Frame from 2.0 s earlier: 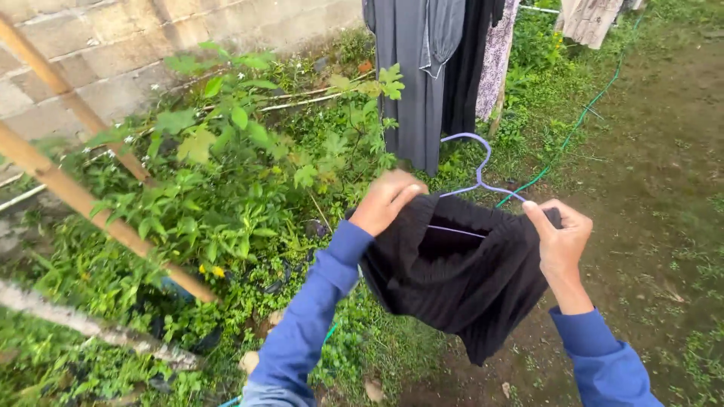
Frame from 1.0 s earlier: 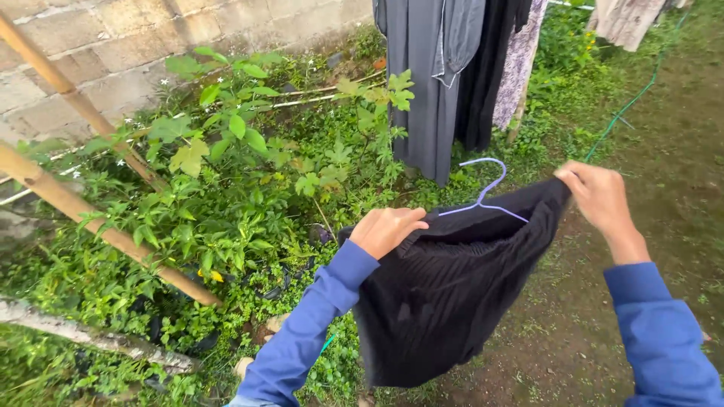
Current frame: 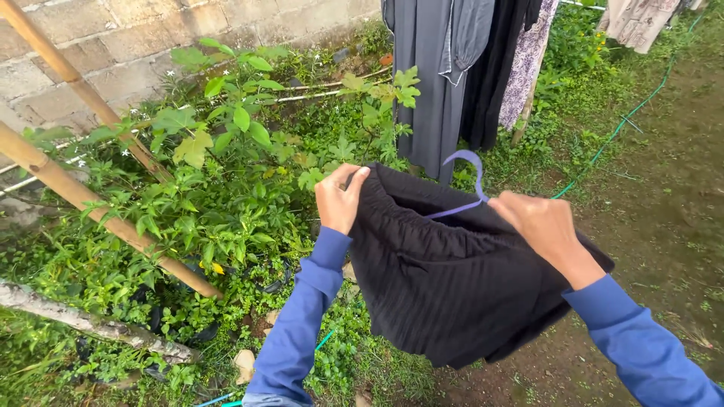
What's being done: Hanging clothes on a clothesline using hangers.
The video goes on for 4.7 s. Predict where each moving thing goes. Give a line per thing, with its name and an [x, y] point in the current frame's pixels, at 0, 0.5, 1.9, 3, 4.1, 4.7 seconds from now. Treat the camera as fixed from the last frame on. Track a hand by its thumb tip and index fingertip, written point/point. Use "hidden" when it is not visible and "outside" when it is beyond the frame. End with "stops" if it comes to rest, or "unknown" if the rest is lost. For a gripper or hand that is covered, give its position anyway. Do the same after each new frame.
black pleated garment with elastic waistband: [458, 277] [467, 289] [458, 274] [467, 300] [459, 265] [441, 262]
purple clothes hanger: [478, 205] [500, 186] [474, 178] [475, 225] [496, 144] [445, 133]
left hand: [365, 169]/[360, 171] [423, 203]/[417, 185] [404, 200]/[397, 194] [402, 173]/[396, 177] [406, 150]/[405, 150] [372, 142]/[371, 143]
right hand: [492, 207]/[507, 209] [515, 177]/[517, 189] [594, 167]/[604, 176] [567, 233]/[581, 232] [560, 189]/[555, 182] [518, 158]/[513, 176]

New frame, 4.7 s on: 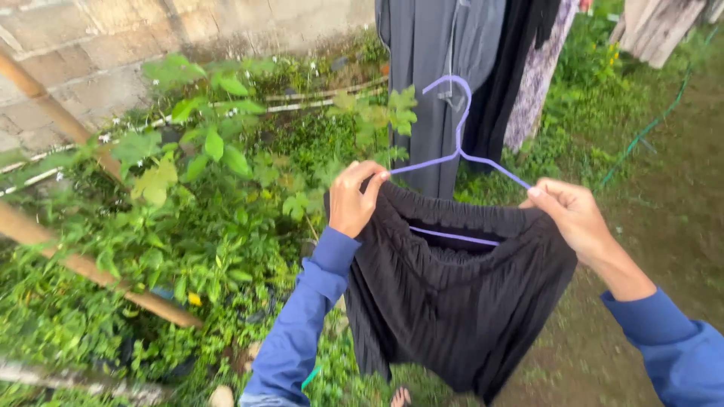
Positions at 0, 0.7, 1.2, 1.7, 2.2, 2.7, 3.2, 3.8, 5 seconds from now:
black pleated garment with elastic waistband: [452, 294] [447, 189] [398, 67] [366, 83] [375, 83] [394, 71] [394, 71] [394, 71] hidden
purple clothes hanger: [458, 162] [435, 9] outside outside outside hidden hidden hidden hidden
left hand: [383, 170]/[381, 171] [369, 99]/[341, 73] [388, 108]/[359, 90] [403, 142]/[382, 126] [402, 124]/[381, 118] [396, 131]/[393, 131] [436, 231]/[431, 219] [525, 291]/[531, 281] outside
right hand: [534, 189]/[529, 207] [518, 38]/[512, 59] outside outside outside [402, 83]/[409, 76] [452, 231]/[460, 224] [549, 317]/[563, 305] outside

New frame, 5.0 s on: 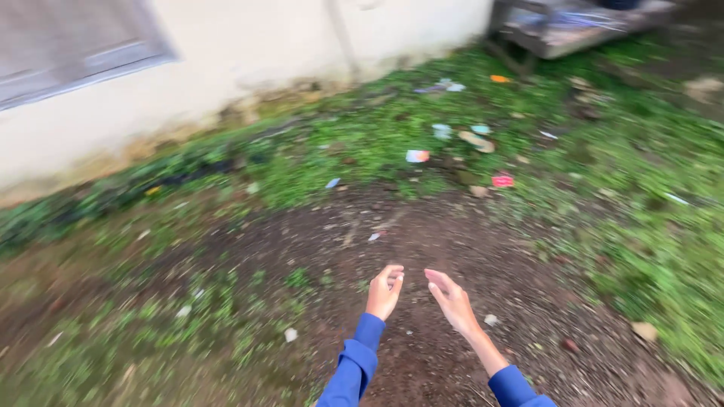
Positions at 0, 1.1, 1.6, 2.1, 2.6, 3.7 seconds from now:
left hand: [402, 276]/[402, 267] [636, 161]/[640, 154] [708, 100]/[709, 93] outside outside outside
right hand: [430, 285]/[427, 269] [689, 187]/[690, 180] outside outside outside outside

